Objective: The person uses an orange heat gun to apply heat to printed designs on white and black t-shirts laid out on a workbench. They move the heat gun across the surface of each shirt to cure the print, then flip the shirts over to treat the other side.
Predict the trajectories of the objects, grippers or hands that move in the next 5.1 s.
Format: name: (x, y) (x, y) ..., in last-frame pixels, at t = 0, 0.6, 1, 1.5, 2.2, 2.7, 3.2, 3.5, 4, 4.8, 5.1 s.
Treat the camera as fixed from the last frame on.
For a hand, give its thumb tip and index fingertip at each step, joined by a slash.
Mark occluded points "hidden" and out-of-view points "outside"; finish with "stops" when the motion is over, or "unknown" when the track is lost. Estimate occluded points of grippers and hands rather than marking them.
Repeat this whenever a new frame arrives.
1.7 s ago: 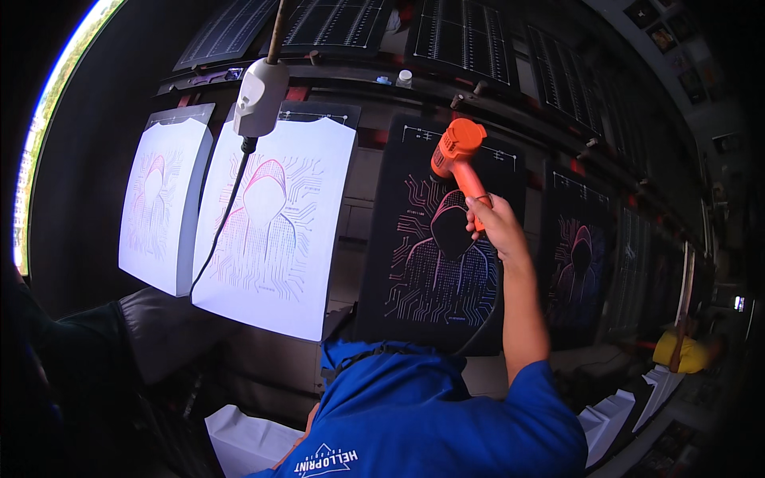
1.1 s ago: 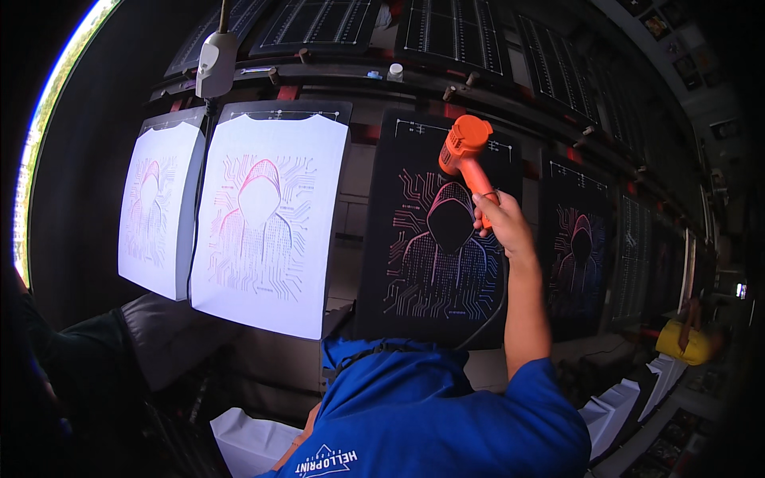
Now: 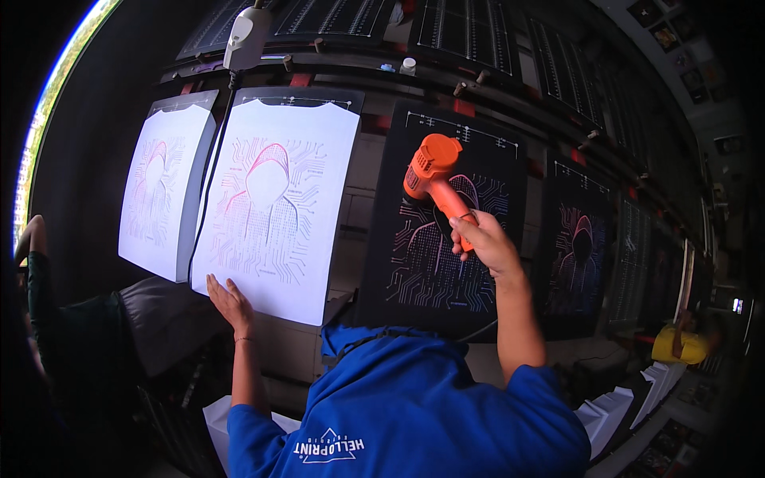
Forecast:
orange heat gun: (438, 177) (427, 193) (461, 188) (460, 194) (441, 195) (475, 168) (490, 160) (489, 165) (504, 178) (481, 169) (507, 166)
right hand: (453, 219)/(453, 227) (440, 238)/(441, 243) (472, 233)/(471, 238) (471, 238)/(471, 245) (463, 240)/(464, 245) (488, 208)/(487, 216) (494, 201)/(491, 207) (501, 204)/(496, 213) (510, 219)/(507, 224) (488, 213)/(484, 220) (507, 203)/(504, 211)

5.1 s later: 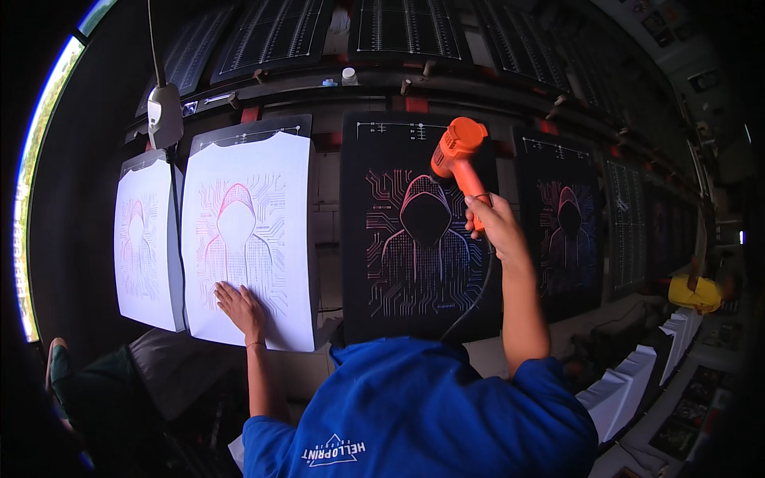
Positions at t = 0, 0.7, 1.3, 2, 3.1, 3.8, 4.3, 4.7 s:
orange heat gun: (460, 158) (478, 161) (494, 165) (489, 181) (487, 211) (488, 236) (478, 225) (474, 259)
right hand: (468, 198)/(467, 205) (484, 200)/(482, 207) (494, 201)/(491, 208) (500, 219)/(496, 225) (496, 252)/(492, 256) (496, 277)/(492, 281) (483, 268)/(480, 273) (485, 305)/(484, 307)

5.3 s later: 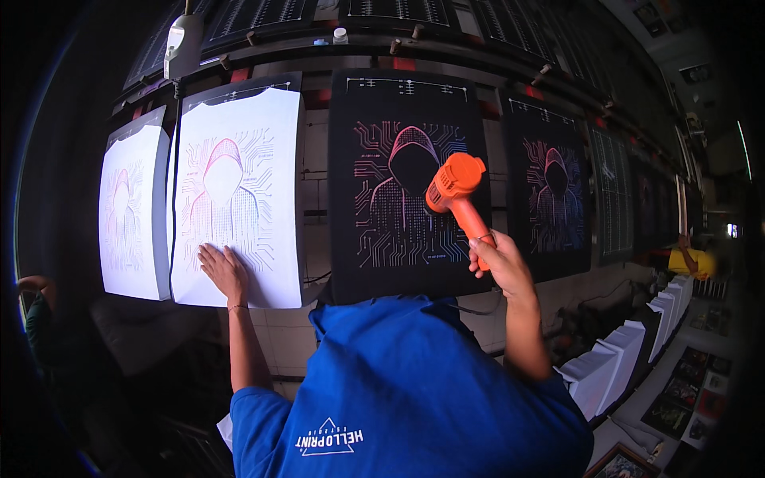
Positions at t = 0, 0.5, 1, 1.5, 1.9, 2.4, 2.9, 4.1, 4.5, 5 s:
orange heat gun: (457, 195) (449, 185) (430, 194) (425, 199) (431, 209) (443, 239) (461, 246) (407, 253) (403, 237) (385, 242)
black power cord: (174, 197) (174, 197) (174, 197) (174, 197) (164, 215) (153, 311) (217, 224) (228, 227) (232, 226) (237, 224)
right hand: (474, 239)/(470, 243) (464, 234)/(462, 238) (454, 234)/(453, 240) (452, 241)/(451, 246) (458, 248)/(457, 251) (478, 274)/(473, 274) (491, 284)/(483, 282) (448, 283)/(448, 282) (441, 267)/(443, 268) (424, 282)/(424, 278)

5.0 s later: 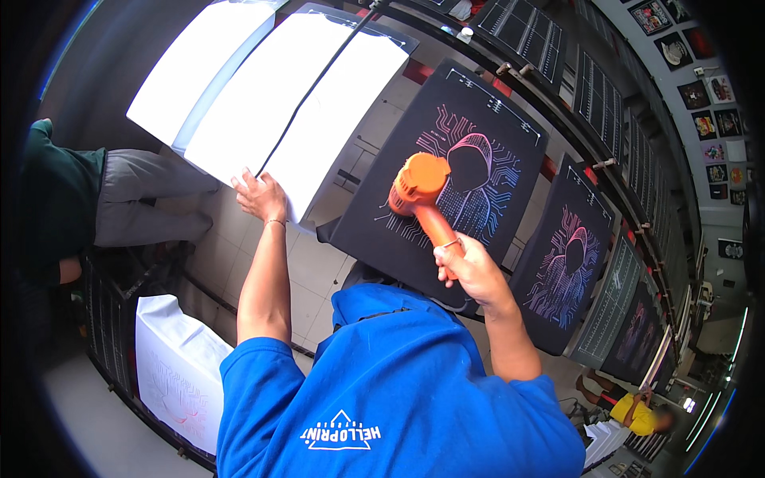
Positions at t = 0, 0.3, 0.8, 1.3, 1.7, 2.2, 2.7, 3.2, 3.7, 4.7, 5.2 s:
orange heat gun: (423, 196) (429, 209) (398, 205) (426, 182) (420, 176) (419, 155) (429, 144) (452, 126) (464, 147) (473, 179) (454, 184)
black power cord: (292, 119) (294, 122) (293, 119) (296, 119) (296, 118) (299, 120) (252, 109) (200, 69) (262, 63) (263, 52) (263, 52)
left hand: (261, 175)/(244, 170) (262, 176)/(244, 171) (261, 176)/(244, 171) (262, 177)/(244, 171) (262, 176)/(244, 171) (262, 179)/(246, 172) (206, 171)/(202, 169) (175, 134)/(173, 137) (211, 117)/(200, 110) (258, 139)/(237, 130) (305, 157)/(287, 139)
right hand: (438, 249)/(436, 252) (443, 264)/(442, 261) (419, 258)/(415, 254) (436, 236)/(434, 238) (435, 227)/(433, 230) (434, 203)/(434, 212) (444, 191)/(442, 201) (455, 171)/(451, 179) (467, 192)/(462, 200) (473, 228)/(468, 233) (462, 235)/(456, 240)

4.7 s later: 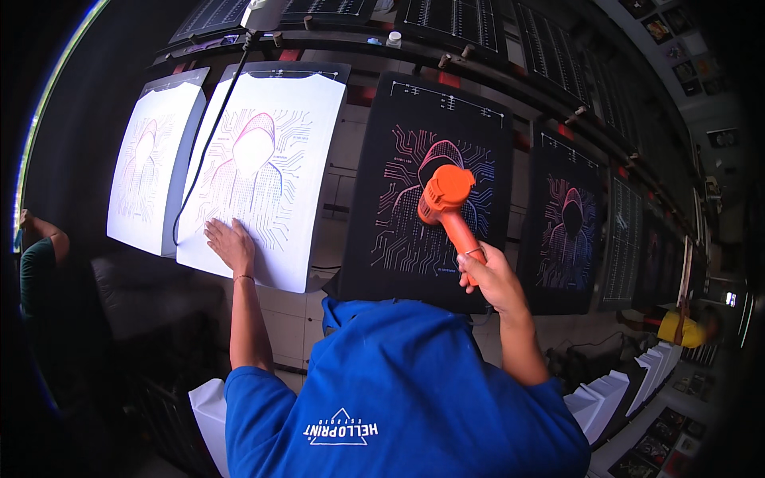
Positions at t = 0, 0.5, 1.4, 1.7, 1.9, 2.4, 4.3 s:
orange heat gun: (448, 206) (431, 219) (446, 180) (485, 198) (499, 175) (435, 156) (569, 306)
black power cord: (203, 153) (203, 153) (203, 153) (203, 153) (203, 153) (203, 153) (301, 207)
left hand: (236, 221)/(214, 219) (286, 225)/(263, 213) (335, 212)/(316, 192) unknown
right hand: (461, 256)/(459, 259) (453, 267)/(450, 270) (458, 230)/(455, 232) (491, 243)/(488, 246) (496, 215)/(491, 220) (439, 205)/(435, 208) (552, 338)/(544, 331)

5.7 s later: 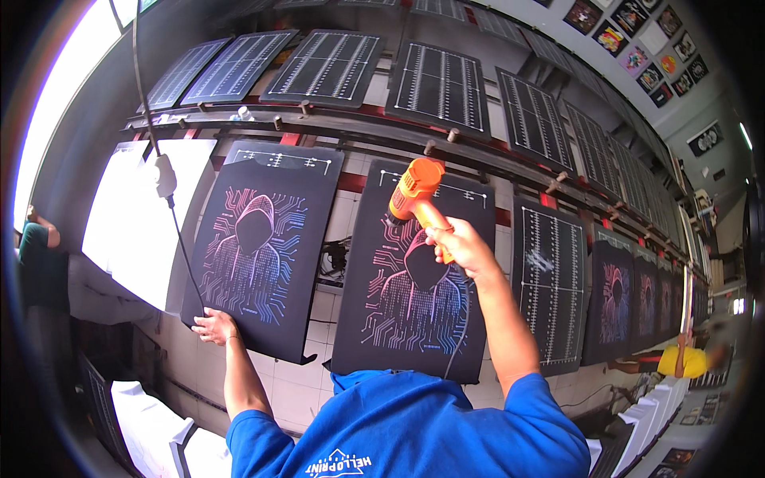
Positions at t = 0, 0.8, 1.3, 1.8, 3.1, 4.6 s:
orange heat gun: (421, 198) (398, 195) (398, 206) (409, 212) (426, 202) (396, 227)
right hand: (428, 229)/(429, 232) (405, 225)/(408, 228) (408, 236)/(410, 238) (422, 242)/(424, 245) (434, 232)/(435, 236) (407, 260)/(410, 263)

